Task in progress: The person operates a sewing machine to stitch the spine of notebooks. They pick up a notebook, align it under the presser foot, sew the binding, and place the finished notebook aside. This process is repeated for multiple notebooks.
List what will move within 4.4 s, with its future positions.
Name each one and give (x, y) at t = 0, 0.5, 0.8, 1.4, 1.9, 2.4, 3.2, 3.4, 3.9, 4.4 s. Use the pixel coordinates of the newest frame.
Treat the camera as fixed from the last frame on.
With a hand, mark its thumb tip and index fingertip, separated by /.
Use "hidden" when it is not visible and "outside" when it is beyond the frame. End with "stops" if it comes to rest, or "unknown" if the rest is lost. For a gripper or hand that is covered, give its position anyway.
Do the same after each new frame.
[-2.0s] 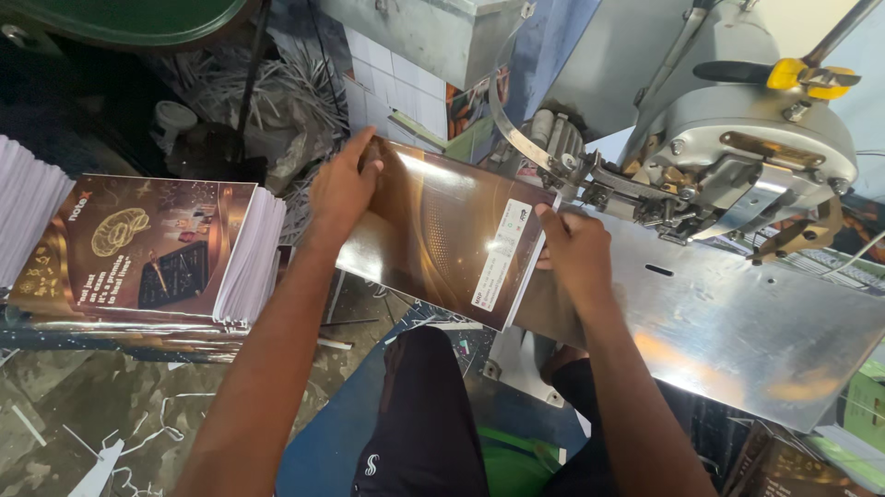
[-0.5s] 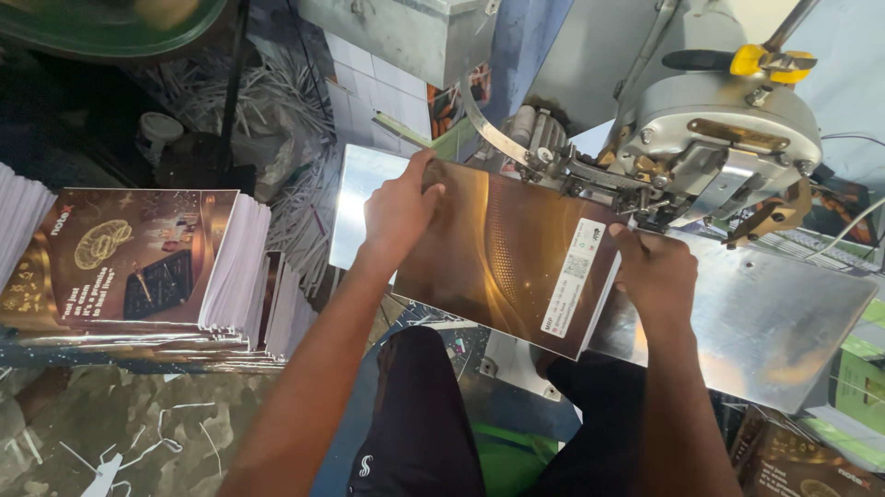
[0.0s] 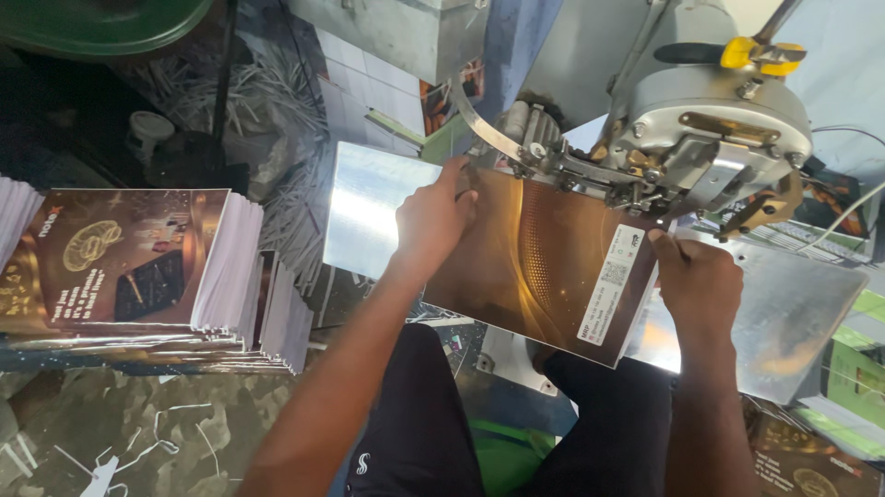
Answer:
brown and gold notebook: (536, 265) (549, 266) (547, 266) (552, 266) (556, 267) (560, 269) (605, 286) (607, 287) (615, 291) (649, 295)
left hand: (472, 197)/(461, 160) (484, 200)/(471, 162) (481, 202)/(455, 178) (490, 204)/(483, 164) (491, 204)/(483, 164) (499, 208)/(492, 166) (542, 221)/(532, 179) (541, 223)/(534, 179) (542, 236)/(538, 198) (570, 248)/(578, 212)
right hand: (657, 235)/(659, 262) (663, 247)/(695, 213) (664, 247)/(672, 224) (673, 245)/(683, 225) (674, 250)/(683, 225) (681, 252)/(688, 228) (733, 265)/(743, 247) (737, 268)/(744, 248) (738, 269)/(750, 247) (742, 259)/(743, 245)

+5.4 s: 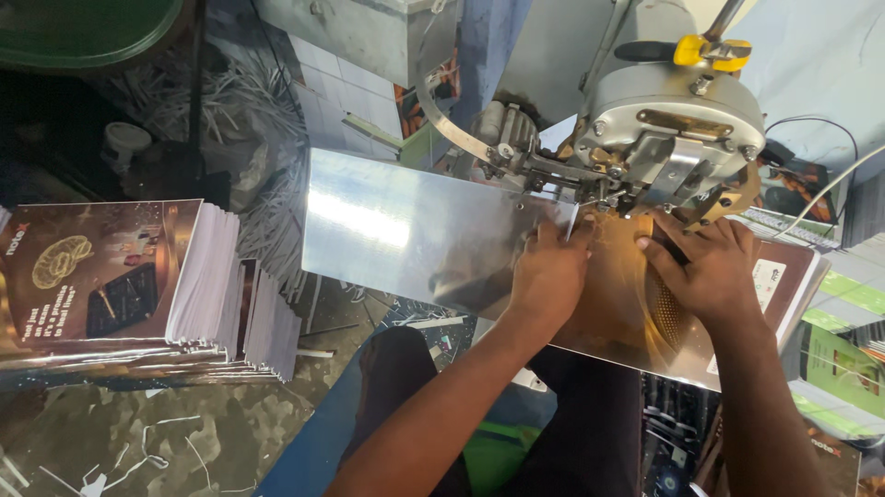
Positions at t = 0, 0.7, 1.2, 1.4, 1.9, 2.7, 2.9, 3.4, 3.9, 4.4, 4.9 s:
brown and gold notebook: (678, 297) (685, 301) (676, 299) (697, 306) (826, 324) outside (880, 351) (851, 337) (832, 350) (849, 356) outside
left hand: (585, 255)/(590, 221) (590, 254)/(594, 220) (589, 262)/(596, 223) (608, 288)/(611, 244) (768, 350)/(764, 326) (873, 325)/(875, 329) (781, 316)/(785, 320) (760, 289)/(753, 309) (755, 285)/(750, 299) (759, 283)/(744, 305) (757, 301)/(742, 293)
right hand: (642, 249)/(657, 214) (646, 248)/(661, 217) (701, 281)/(712, 217) (722, 289)/(741, 221) (826, 338)/(846, 286) outside (789, 397)/(796, 332) (738, 383)/(777, 334) (829, 453)/(804, 432) (798, 449)/(805, 440) outside

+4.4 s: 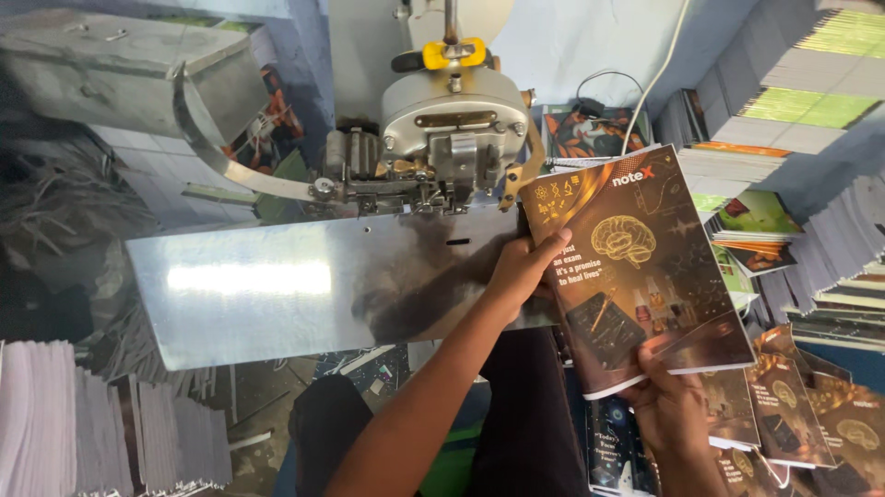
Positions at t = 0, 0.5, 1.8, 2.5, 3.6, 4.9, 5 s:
brown and gold notebook: (636, 271) (782, 326) (783, 391) (789, 401) (789, 401) hidden hidden
left hand: (560, 234)/(566, 254) (566, 249)/(564, 244) (558, 262)/(558, 246) (551, 268)/(552, 252) (334, 282)/(327, 273) (85, 409)/(61, 385) (35, 447)/(0, 417)
right hand: (647, 358)/(649, 349) (774, 400)/(781, 387) (754, 412)/(749, 407) (751, 328)/(762, 311) (482, 282)/(483, 251) (275, 264)/(272, 215) (273, 265)/(269, 215)

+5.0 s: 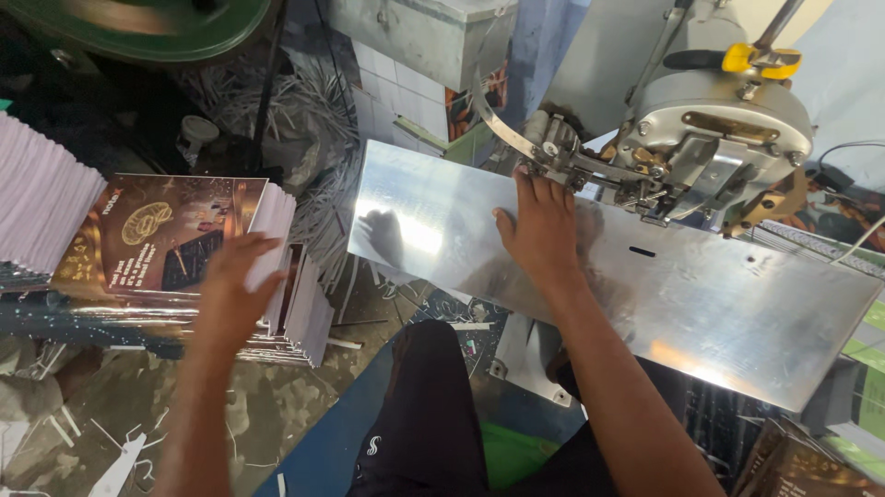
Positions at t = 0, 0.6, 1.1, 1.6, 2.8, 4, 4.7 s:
brown and gold notebook: (163, 235) (160, 239) (170, 235) (216, 250) (369, 265) (428, 245) (385, 241)
left hand: (284, 274)/(275, 241) (222, 308)/(222, 269) (229, 288)/(230, 263) (272, 301)/(276, 278) (311, 233)/(298, 165) (335, 225)/(340, 225) (303, 266)/(306, 246)
right hand: (497, 214)/(518, 169) (494, 215)/(514, 171) (494, 218)/(515, 170) (347, 269)/(354, 255) (439, 304)/(430, 286) (502, 297)/(496, 279) (479, 280)/(480, 249)

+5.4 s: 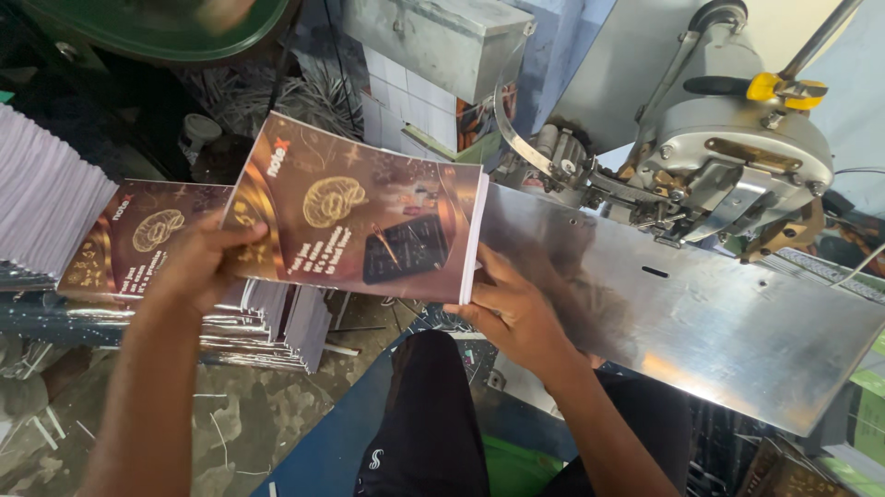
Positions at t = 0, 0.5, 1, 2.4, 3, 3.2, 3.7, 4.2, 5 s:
brown and gold notebook: (354, 217) (381, 191) (431, 235) (518, 267) (573, 289) (581, 289) (587, 291) (586, 292) (614, 302)
left hand: (260, 227)/(261, 210) (272, 112)/(293, 142) (355, 159)/(362, 153) (455, 192)/(435, 196) (508, 214)/(488, 216) (515, 213)/(493, 215) (519, 216)/(496, 217) (520, 219)/(495, 218) (545, 240)/(549, 209)
right hand: (458, 311)/(446, 297) (468, 244)/(465, 235) (518, 217)/(514, 221) (622, 246)/(632, 275) (686, 270)/(693, 296) (693, 274)/(734, 284) (699, 278)/(715, 256) (700, 279)/(715, 258) (733, 290)/(749, 272)

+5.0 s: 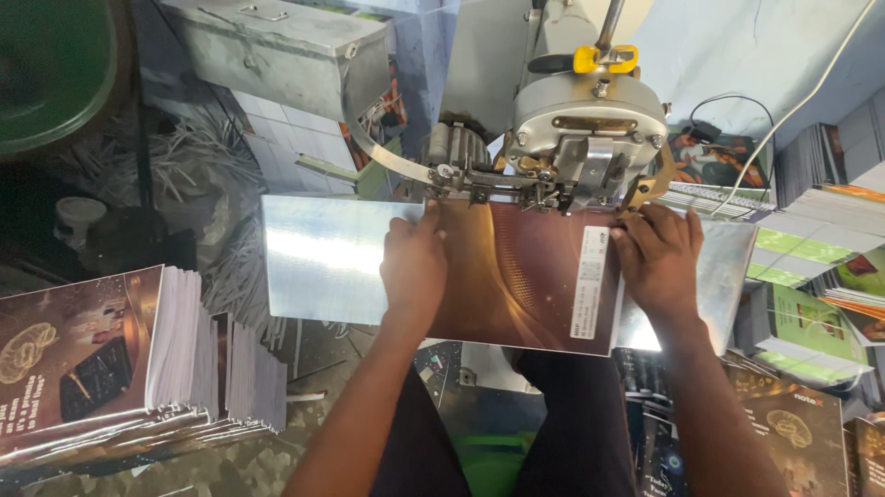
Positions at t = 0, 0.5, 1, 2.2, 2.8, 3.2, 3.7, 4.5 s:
brown and gold notebook: (517, 276) (559, 279) (563, 280) (637, 283) (654, 287) (658, 288) (678, 292) outside
left hand: (440, 236)/(434, 205) (480, 240)/(476, 214) (484, 242)/(480, 209) (541, 249)/(548, 218) (557, 252)/(562, 223) (559, 254)/(564, 224) (609, 307)/(612, 281) outside
right hand: (615, 235)/(624, 215) (661, 239)/(666, 214) (666, 239)/(670, 213) (589, 249)/(610, 206) (606, 249)/(624, 209) (617, 252)/(631, 215) (701, 271)/(700, 210) outside

